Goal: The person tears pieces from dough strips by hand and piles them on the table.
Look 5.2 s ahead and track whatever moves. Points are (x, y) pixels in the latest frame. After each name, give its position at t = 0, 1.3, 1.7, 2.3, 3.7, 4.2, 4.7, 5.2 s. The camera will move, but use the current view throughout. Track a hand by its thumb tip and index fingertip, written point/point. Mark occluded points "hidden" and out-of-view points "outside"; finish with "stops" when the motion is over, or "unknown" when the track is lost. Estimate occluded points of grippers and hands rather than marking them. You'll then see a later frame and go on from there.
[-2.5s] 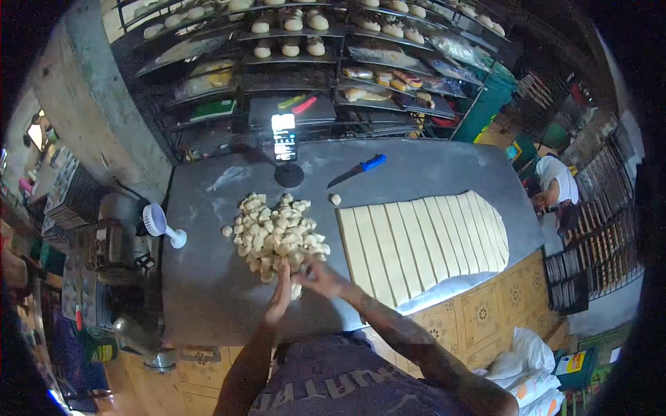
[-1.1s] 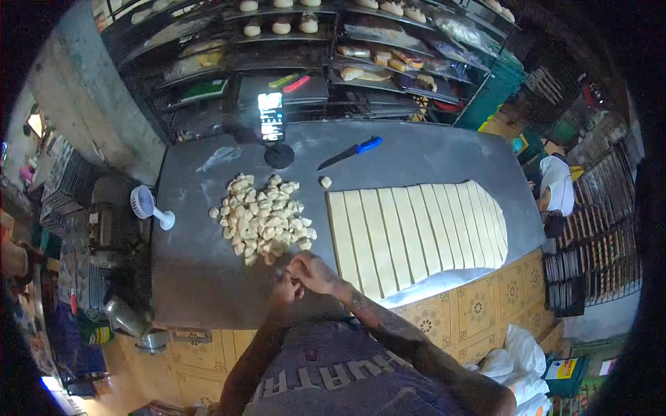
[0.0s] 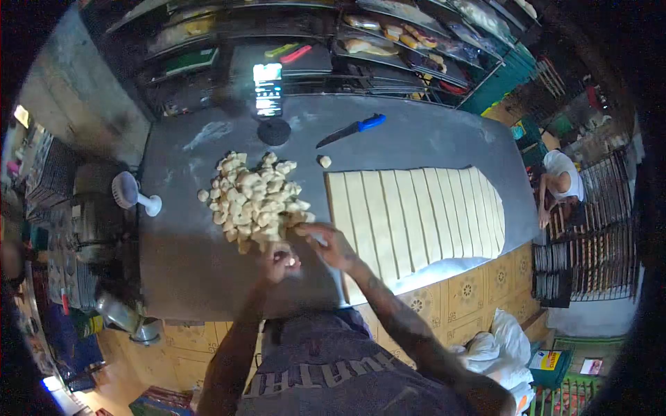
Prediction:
long dough strip: (342, 229) (274, 298) (279, 286) (274, 291) (255, 295) (268, 290) (263, 294) (260, 296)
left hand: (290, 249)/(290, 247) (216, 313)/(213, 305) (315, 285)/(312, 275) (336, 265)/(335, 261) (287, 255)/(286, 250) (295, 250)/(313, 252) (303, 253)/(294, 242) (274, 238)/(292, 237)
right hand: (310, 239)/(305, 226) (334, 291)/(318, 276) (314, 287)/(307, 278) (345, 257)/(345, 253) (285, 234)/(291, 225) (311, 260)/(313, 249) (289, 244)/(293, 247) (294, 261)/(297, 250)

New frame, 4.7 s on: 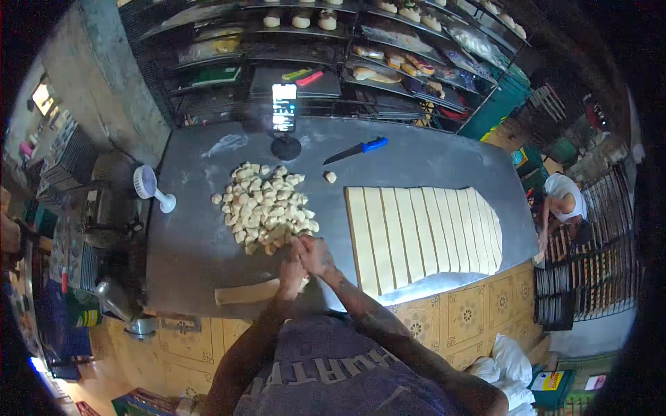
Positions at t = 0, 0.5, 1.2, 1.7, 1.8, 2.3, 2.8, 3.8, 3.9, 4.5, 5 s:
long dough strip: (264, 291) (261, 291) (256, 292) (264, 289) (266, 290) (252, 293) (262, 291) (257, 292) (255, 292) (245, 293) (269, 288)
left hand: (305, 256)/(297, 246) (279, 238)/(296, 240) (290, 257)/(288, 255) (302, 260)/(307, 257) (309, 267)/(305, 259) (282, 252)/(285, 254) (296, 265)/(293, 266) (299, 273)/(293, 267) (300, 268)/(292, 261) (274, 251)/(275, 249) (299, 255)/(284, 240)
right hand: (294, 240)/(297, 245) (297, 255)/(300, 248) (291, 238)/(295, 232) (300, 251)/(301, 247) (301, 253)/(306, 256) (292, 224)/(299, 217) (294, 257)/(299, 258) (287, 258)/(293, 256) (285, 262)/(291, 258) (269, 269)/(272, 259) (299, 247)/(304, 248)

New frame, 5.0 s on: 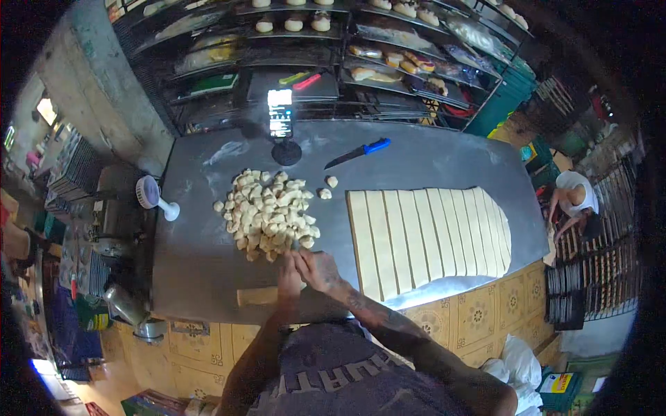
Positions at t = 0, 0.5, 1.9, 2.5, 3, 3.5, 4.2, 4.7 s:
long dough strip: (267, 295) (277, 289) (269, 292) (283, 285) (272, 292) (266, 291) (272, 294) (276, 290)
left hand: (299, 262)/(284, 247) (277, 251)/(286, 252) (305, 266)/(304, 259) (283, 263)/(284, 260) (299, 270)/(305, 268) (282, 267)/(283, 266) (295, 271)/(289, 260) (269, 253)/(280, 258)
right hand: (295, 256)/(301, 256) (281, 258)/(283, 242) (298, 259)/(305, 255) (288, 242)/(291, 230) (296, 266)/(301, 264) (288, 237)/(292, 229) (290, 259)/(296, 261) (274, 261)/(276, 248)

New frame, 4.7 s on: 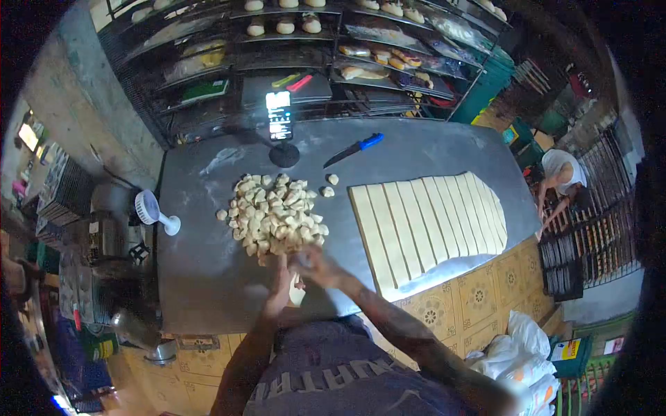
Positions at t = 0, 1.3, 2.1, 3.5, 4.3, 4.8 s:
long dough strip: (297, 291) (307, 281) (299, 282) (316, 282) (298, 289) (321, 285)
left hand: (286, 255)/(296, 258) (311, 272)/(302, 264) (291, 253)/(297, 258) (313, 277)/(310, 277) (288, 264)/(298, 269) (302, 265)/(320, 261)
right hand: (295, 261)/(296, 248) (305, 269)/(305, 264) (300, 254)/(297, 238) (317, 264)/(318, 262) (302, 262)/(302, 251) (319, 264)/(321, 261)

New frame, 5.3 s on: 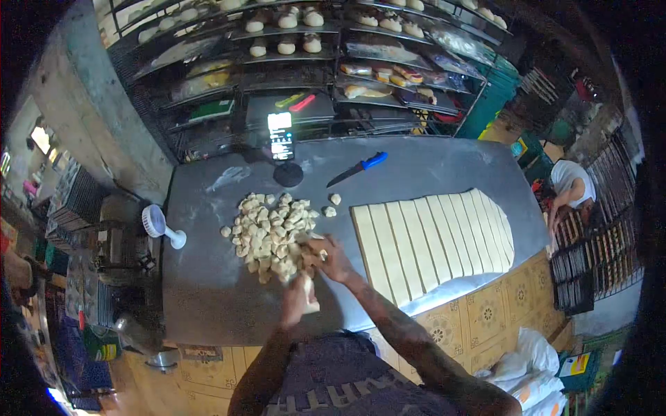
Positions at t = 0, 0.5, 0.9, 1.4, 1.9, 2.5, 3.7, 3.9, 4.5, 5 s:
long dough strip: (309, 294) (323, 303) (322, 296) (304, 292) (317, 292) (302, 293) (310, 291) (319, 292) (314, 283) hidden
left hand: (303, 271)/(311, 279) (318, 294)/(316, 291) (319, 279)/(312, 275) (293, 269)/(309, 272) (318, 278)/(311, 274) (283, 272)/(301, 275) (299, 276)/(307, 277) (325, 294)/(326, 296) (307, 275)/(319, 286) (305, 266)/(324, 276)
right hand: (310, 251)/(313, 241) (319, 290)/(322, 287) (313, 266)/(316, 265) (301, 292)/(299, 278) (308, 278)/(310, 271) (300, 291)/(300, 278) (304, 289)/(305, 280) (320, 282)/(322, 280) (309, 271)/(314, 277) (324, 274)/(320, 257)

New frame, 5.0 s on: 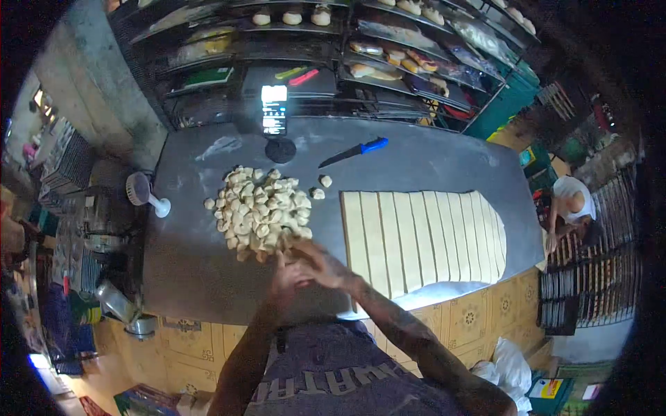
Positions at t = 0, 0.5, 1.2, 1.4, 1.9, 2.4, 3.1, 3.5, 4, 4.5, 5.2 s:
long dough strip: (355, 246) (355, 246) (349, 278) (299, 316) (293, 294) (277, 296) (282, 295) (271, 295) stops
left hand: (283, 250)/(301, 263) (336, 258)/(334, 248) (353, 287)/(352, 274) (250, 321)/(259, 310) (328, 291)/(321, 277) (330, 281)/(329, 270) (313, 264)/(321, 264) (324, 283)/(316, 267) (322, 269)/(319, 265) (318, 271)/(308, 249) (324, 268)/(314, 255)
right hand: (299, 262)/(298, 244) (347, 232)/(339, 223) (379, 279)/(381, 262) (352, 306)/(349, 289) (355, 299)/(356, 282) (337, 266)/(341, 264) (319, 274)/(323, 268) (309, 244)/(318, 242) (323, 267)/(328, 264) (311, 253)/(314, 257) (321, 265)/(325, 265)

